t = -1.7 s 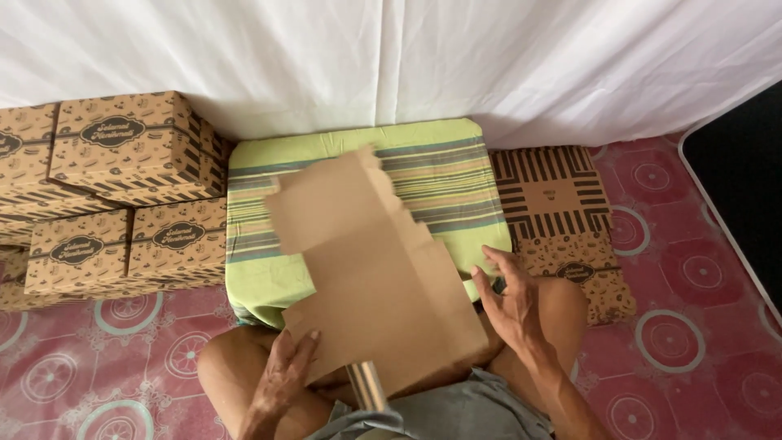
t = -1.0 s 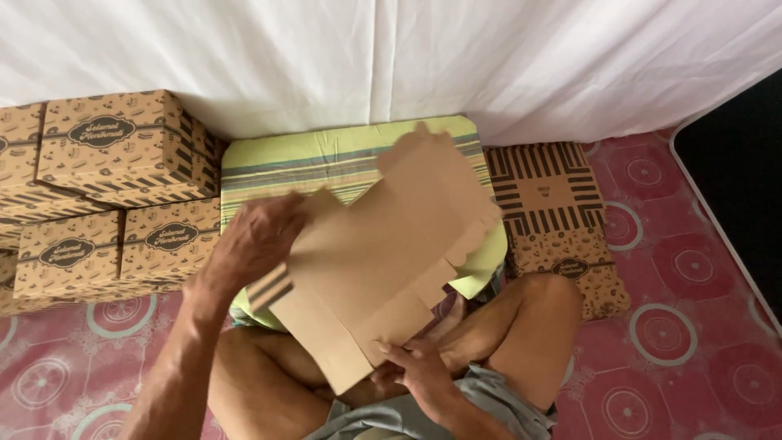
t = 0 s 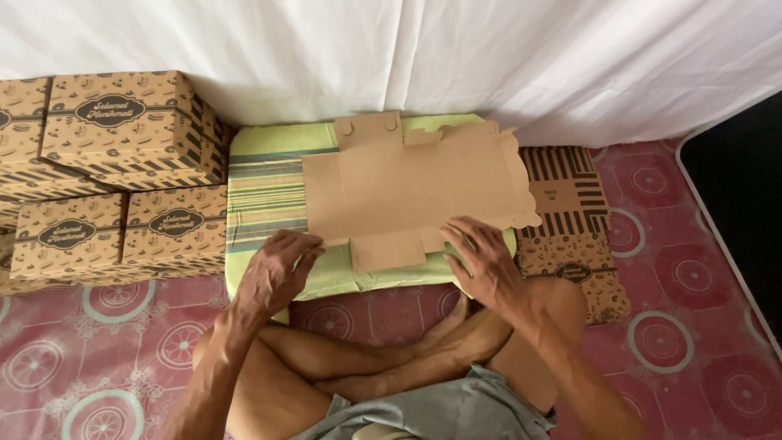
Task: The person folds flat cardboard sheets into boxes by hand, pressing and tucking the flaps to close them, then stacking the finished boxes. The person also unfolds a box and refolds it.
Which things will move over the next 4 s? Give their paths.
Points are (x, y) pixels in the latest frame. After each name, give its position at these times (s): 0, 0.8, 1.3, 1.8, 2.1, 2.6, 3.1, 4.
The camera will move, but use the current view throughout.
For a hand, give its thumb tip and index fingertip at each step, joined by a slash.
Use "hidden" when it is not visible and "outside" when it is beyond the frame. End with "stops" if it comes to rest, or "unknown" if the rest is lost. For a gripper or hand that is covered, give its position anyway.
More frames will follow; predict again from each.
brown cardboard box blank with scalloped lid: (413, 189) (415, 180) (413, 179) (413, 180) (412, 176) (414, 178) (407, 177) (363, 196)
left hand: (318, 251)/(323, 243) (346, 226)/(296, 192) (332, 226)/(291, 193) (342, 227)/(297, 184) (333, 224)/(294, 178) (317, 229)/(294, 177) (314, 229)/(296, 180) (240, 244)/(239, 250)
right hand: (448, 251)/(438, 231) (432, 232)/(426, 220) (430, 242)/(420, 218) (428, 246)/(418, 222) (428, 246)/(420, 221) (432, 247)/(423, 220) (488, 232)/(490, 206) (488, 243)/(477, 229)

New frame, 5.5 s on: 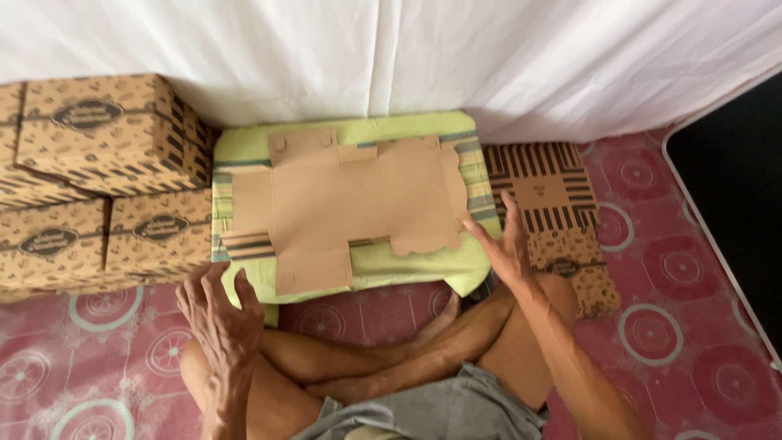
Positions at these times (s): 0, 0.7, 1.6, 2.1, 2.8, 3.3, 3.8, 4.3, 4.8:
brown cardboard box blank with scalloped lid: (346, 202) (346, 202) (353, 194) (352, 196) (352, 196) (352, 196) (349, 201) (355, 235) (371, 239)
left hand: (239, 273)/(226, 263) (396, 304)/(389, 268) (400, 293)/(402, 243) (380, 287)/(381, 245) (292, 283)/(263, 247) (232, 186)/(206, 156) (230, 190)/(229, 191) (238, 279)/(237, 273) (297, 331)/(285, 317)
right hand: (469, 224)/(506, 192) (441, 271)/(455, 232) (443, 260)/(441, 232) (443, 265)/(445, 234) (427, 276)/(439, 239) (345, 322)/(335, 314) (342, 287)/(330, 295) (407, 306)/(398, 305) (444, 243)/(457, 232)

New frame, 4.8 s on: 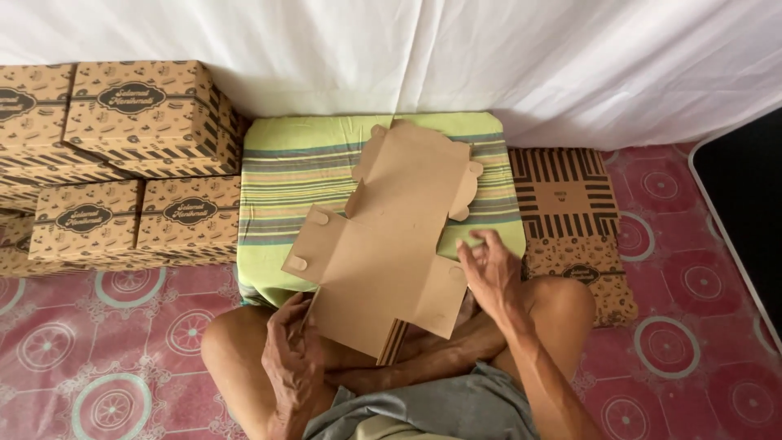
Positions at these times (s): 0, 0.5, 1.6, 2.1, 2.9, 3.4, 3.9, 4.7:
brown cardboard box blank with scalloped lid: (391, 235) (391, 232) (388, 170) (388, 170) (385, 167) (388, 161) (386, 162) (379, 162)
left hand: (314, 322)/(303, 307) (324, 338)/(313, 315) (294, 272)/(277, 261) (326, 271)/(308, 261) (347, 271)/(348, 250) (348, 237)/(346, 245) (345, 230)/(310, 214) (364, 251)/(351, 238)
right hand: (461, 243)/(473, 233) (463, 187)/(472, 174) (455, 250)/(474, 226) (438, 283)/(453, 257) (442, 246)/(449, 229) (412, 250)/(430, 219) (418, 236)/(416, 230) (434, 244)/(427, 232)

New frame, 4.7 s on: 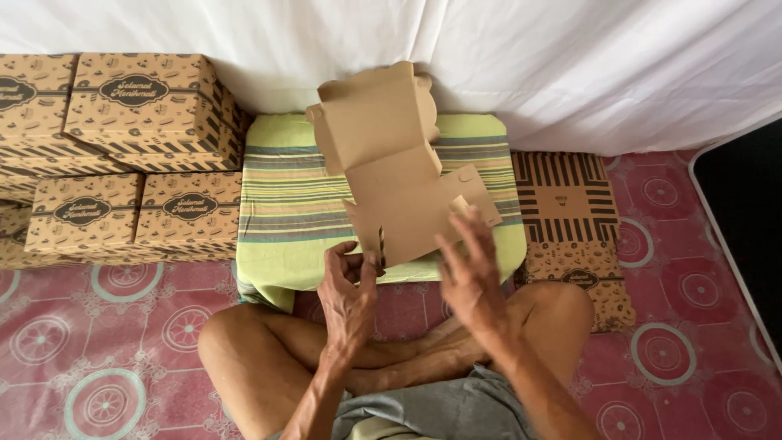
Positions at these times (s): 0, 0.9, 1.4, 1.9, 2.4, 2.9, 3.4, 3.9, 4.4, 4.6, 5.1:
left hand: (371, 257)/(359, 244) (353, 260)/(360, 264) (360, 255)/(365, 260) (365, 250)/(371, 254) (372, 250)/(377, 257) (373, 247)/(377, 255) (376, 248)/(380, 255) (374, 251)/(377, 256) (374, 250)/(378, 257) (374, 249)/(375, 256) (385, 244)/(370, 270)
right hand: (441, 252)/(435, 240) (378, 259)/(385, 259) (377, 242)/(386, 244) (381, 238)/(386, 247) (383, 239)/(389, 250) (384, 240)/(391, 250) (384, 241)/(391, 249) (392, 246)/(388, 242) (383, 248)/(382, 245) stops

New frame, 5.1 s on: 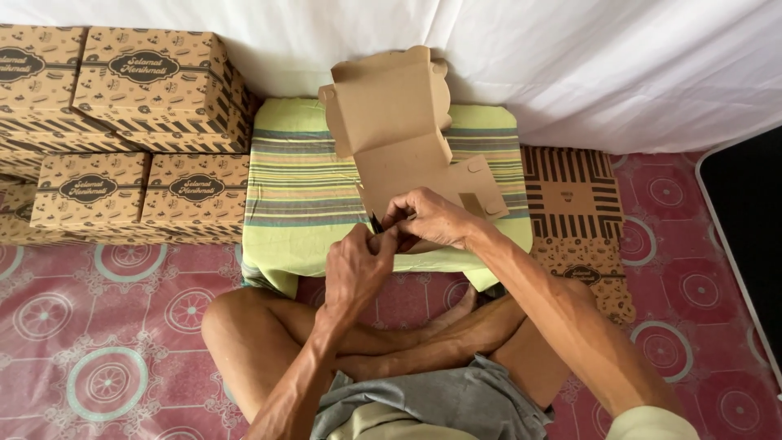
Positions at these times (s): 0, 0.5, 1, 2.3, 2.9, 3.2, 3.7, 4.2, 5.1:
left hand: (392, 230)/(375, 256) (391, 235)/(381, 255) (386, 235)/(378, 248) (320, 201)/(309, 212) (417, 229)/(407, 242) (414, 228)/(405, 242) (415, 232)/(405, 245) (411, 230)/(404, 247) (409, 237)/(407, 239)
right hand: (391, 230)/(386, 228) (397, 226)/(390, 226) (393, 230)/(382, 231) (453, 245)/(461, 229) (430, 238)/(439, 229) (426, 237)/(435, 227) (421, 235)/(430, 227) (419, 235)/(428, 227) (426, 241)/(424, 238)

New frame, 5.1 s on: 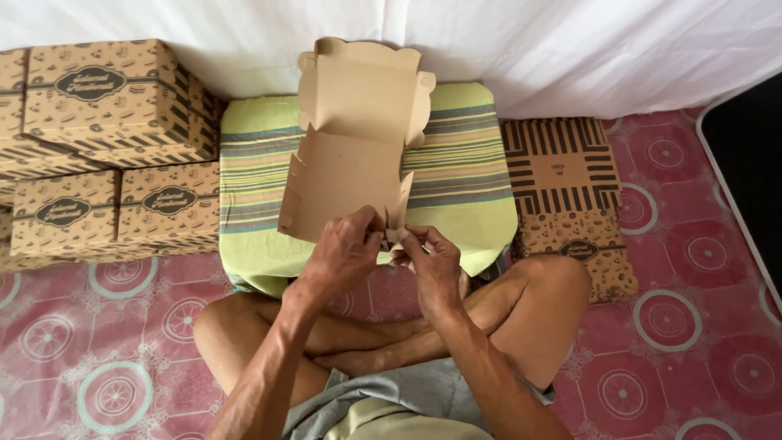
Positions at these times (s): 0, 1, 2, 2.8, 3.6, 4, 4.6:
brown cardboard box blank with scalloped lid: (356, 142) (358, 140) (350, 139) (353, 142) (347, 148) (350, 161) (346, 157)
left hand: (379, 233)/(378, 235) (384, 236)/(375, 235) (393, 235)/(379, 243) (279, 221)/(265, 229) (317, 244)/(309, 261) (398, 265)/(400, 281) (275, 198)/(267, 206)
right hand: (400, 235)/(398, 232) (402, 234)/(394, 233) (395, 249)/(390, 241) (384, 230)/(401, 252) (418, 217)/(436, 230) (452, 154)/(461, 159) (378, 233)/(373, 226)

